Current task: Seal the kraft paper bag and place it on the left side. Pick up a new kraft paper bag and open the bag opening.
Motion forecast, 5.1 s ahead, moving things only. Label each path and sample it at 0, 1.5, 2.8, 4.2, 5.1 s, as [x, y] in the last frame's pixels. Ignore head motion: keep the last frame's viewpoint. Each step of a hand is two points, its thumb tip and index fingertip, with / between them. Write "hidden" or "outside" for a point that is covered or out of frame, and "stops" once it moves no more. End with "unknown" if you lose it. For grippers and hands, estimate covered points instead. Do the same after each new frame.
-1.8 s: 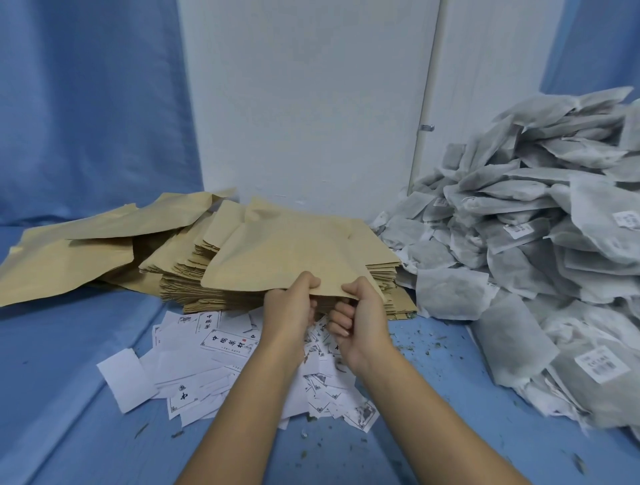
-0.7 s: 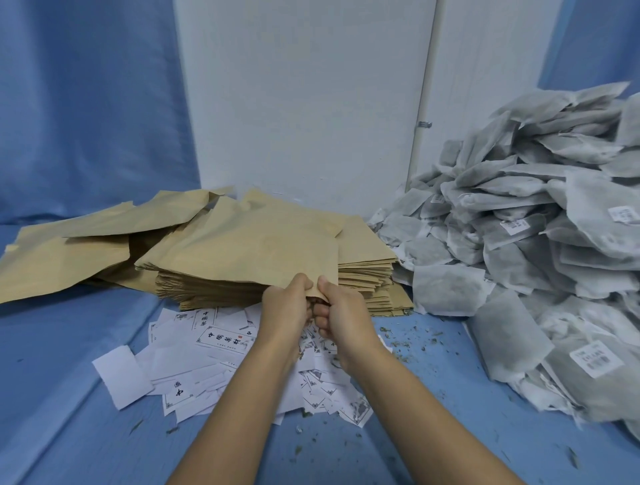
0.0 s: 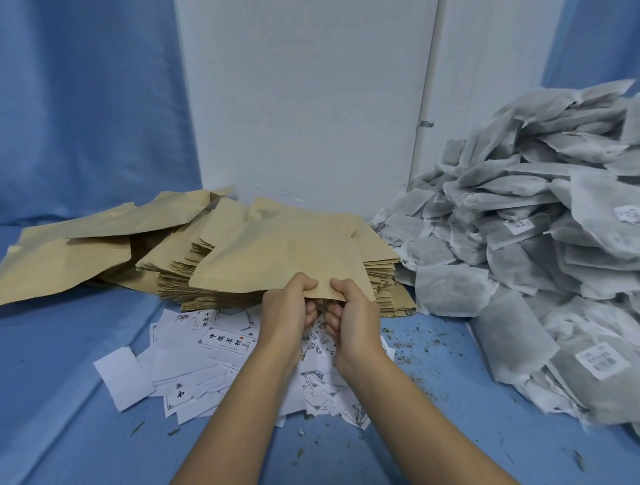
filled kraft paper bag: [280, 252] [103, 166] [104, 205] stops
kraft paper bag: hidden [293, 238] [293, 242] [301, 245] [328, 248]
left hand: [314, 282]/[311, 295] [145, 192]/[136, 175] [217, 239]/[236, 242] [309, 270]/[319, 250] [266, 278]/[286, 236]
right hand: [329, 284]/[332, 291] [197, 200]/[203, 192] [304, 281]/[283, 268] [313, 283]/[306, 280] [354, 264]/[342, 260]

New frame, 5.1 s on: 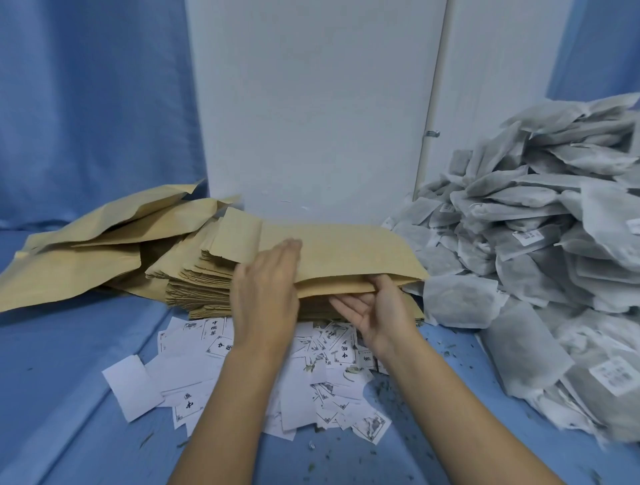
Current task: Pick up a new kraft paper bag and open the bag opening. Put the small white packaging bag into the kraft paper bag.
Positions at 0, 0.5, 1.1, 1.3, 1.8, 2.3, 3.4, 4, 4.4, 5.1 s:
kraft paper bag: [338, 258] [361, 195] [316, 249] [305, 252] [324, 262] [326, 247] [367, 258] stops
bunch of white sachets: [462, 301] [462, 301] [462, 301] [462, 301] [462, 301] [462, 301] [448, 297] [426, 306] [424, 305] [427, 319]
left hand: [276, 287]/[296, 245] [334, 249]/[341, 256] [298, 287]/[293, 264] [279, 271]/[232, 216] [284, 245]/[288, 233] [268, 235]/[263, 217] [314, 246]/[311, 235] [312, 244]/[314, 239] [309, 244]/[316, 241] [306, 241]/[313, 239]
right hand: [363, 274]/[351, 270] [338, 274]/[329, 220] [370, 287]/[351, 239] [362, 276]/[360, 239] [408, 237]/[388, 229] [398, 265]/[388, 254] [426, 309]/[448, 289] [428, 298]/[435, 263] [433, 283]/[425, 269] [438, 284]/[437, 269]

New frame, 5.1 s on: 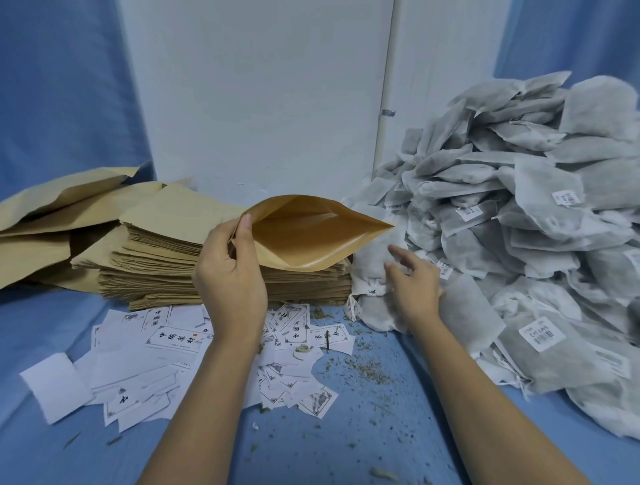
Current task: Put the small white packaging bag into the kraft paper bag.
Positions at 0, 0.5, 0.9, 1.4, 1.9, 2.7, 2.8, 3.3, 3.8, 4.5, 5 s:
kraft paper bag: [310, 232] [306, 228] [304, 221] [289, 229] [294, 225] [293, 222] [294, 223] [293, 163] [300, 160] [302, 170] [306, 168]
bunch of white sachets: [378, 295] [378, 293] [370, 277] [362, 262] [314, 244] [290, 189] [287, 182] [274, 151] [286, 160] [292, 175] [293, 168]
bunch of white sachets: hidden hidden hidden hidden hidden hidden hidden [373, 189] [375, 196] [364, 207] [371, 210]
left hand: [242, 219]/[252, 218] [238, 216]/[249, 217] [232, 215]/[242, 211] [259, 231]/[261, 221] [297, 240]/[291, 230] [284, 234]/[282, 224] [278, 228]/[277, 220] [248, 165]/[253, 166] [255, 165]/[270, 173] [258, 173]/[271, 188] [261, 171]/[272, 188]
right hand: [388, 260]/[388, 246] [379, 284]/[414, 273] [376, 262]/[362, 243] [370, 238]/[345, 241] [332, 236]/[327, 241] [302, 233]/[296, 247] [336, 236]/[333, 256] [336, 201]/[331, 186] [338, 234]/[348, 222] [334, 236]/[338, 216] [341, 240]/[352, 239]

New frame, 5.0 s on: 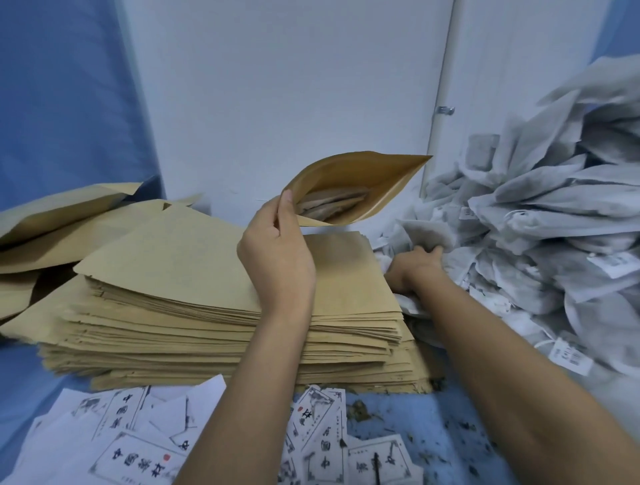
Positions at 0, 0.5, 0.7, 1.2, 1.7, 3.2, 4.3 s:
kraft paper bag: [346, 189] [368, 189] [367, 208] [369, 281] [364, 282] [290, 269] [300, 288]
bunch of white sachets: [331, 204] [347, 206] [341, 222] [332, 278] [325, 287] [271, 267] hidden
bunch of white sachets: [425, 237] [456, 272] [461, 278] [484, 320] [477, 331] [398, 377] hidden
left hand: [279, 194]/[295, 219] [277, 196]/[306, 209] [265, 214]/[295, 232] [241, 288]/[252, 258] [221, 284]/[259, 268] [196, 286]/[205, 249] [315, 313]/[311, 284]
right hand: [385, 276]/[397, 273] [413, 303]/[427, 309] [410, 311]/[428, 307] [435, 343]/[442, 315] [459, 356]/[482, 306] [503, 270]/[482, 343] [335, 295]/[324, 319]

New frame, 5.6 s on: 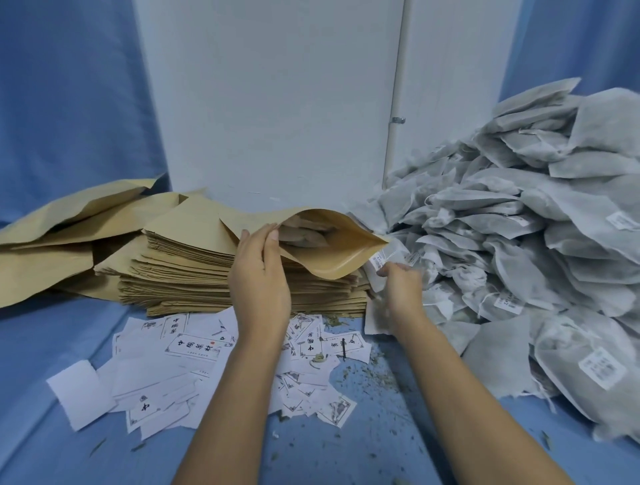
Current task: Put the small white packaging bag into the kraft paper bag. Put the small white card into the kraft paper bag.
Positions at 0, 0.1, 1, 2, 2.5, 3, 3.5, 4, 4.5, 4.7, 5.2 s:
kraft paper bag: [310, 238] [311, 239] [309, 241] [299, 229] [299, 230] [295, 233] [298, 240] [296, 237] stops
white sachet with barcode tag: [384, 282] [383, 283] [381, 287] hidden hidden hidden [290, 242] [288, 240] [287, 233] [291, 235] [301, 238]
small white card: hidden hidden hidden hidden hidden [271, 387] [266, 385] [288, 312] [293, 244] [289, 248] hidden
left hand: [268, 233]/[280, 223] [265, 232]/[278, 223] [264, 235]/[280, 228] [280, 235]/[290, 224] [281, 234]/[291, 225] [273, 237]/[275, 223] [258, 240]/[261, 232] [254, 241]/[260, 235] [261, 237]/[268, 234] [256, 237]/[261, 236] [260, 237]/[266, 234]
right hand: [380, 273]/[383, 269] [372, 269]/[375, 264] [390, 268]/[378, 261] [313, 236]/[300, 229] [307, 254]/[302, 255] [297, 249]/[294, 246] [276, 383]/[288, 357] [311, 279]/[299, 283] [320, 249]/[311, 246] [318, 245]/[303, 244] [312, 249]/[305, 254]

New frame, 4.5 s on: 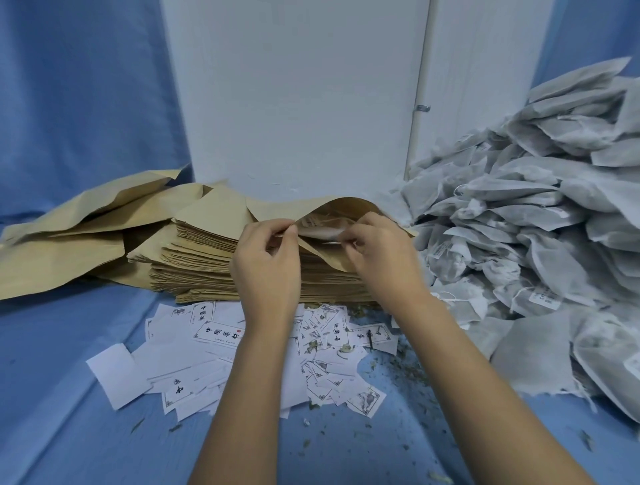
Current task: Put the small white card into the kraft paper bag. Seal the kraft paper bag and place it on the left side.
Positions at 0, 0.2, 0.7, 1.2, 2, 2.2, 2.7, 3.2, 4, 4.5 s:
kraft paper bag: [328, 224] [330, 223] [328, 222] [332, 226] [333, 231] [333, 231] [331, 232] [321, 232] [311, 232] [303, 232]
white sachet with barcode tag: [326, 220] [330, 222] [339, 226] [348, 231] hidden hidden hidden hidden hidden hidden
left hand: [291, 226]/[298, 223] [286, 226]/[292, 225] [289, 226]/[297, 222] [300, 253]/[300, 262] [309, 249]/[307, 264] [310, 251]/[301, 261] [302, 249]/[291, 257] [303, 250]/[303, 260] [303, 251]/[311, 262] [297, 248]/[301, 260]
right hand: [347, 239]/[338, 236] [344, 235]/[328, 235] [338, 239]/[330, 244] [302, 234]/[309, 271] [316, 249]/[325, 263] [324, 251]/[330, 264] [337, 249]/[340, 260] [327, 255]/[329, 264] [319, 253]/[322, 266] [325, 255]/[333, 264]

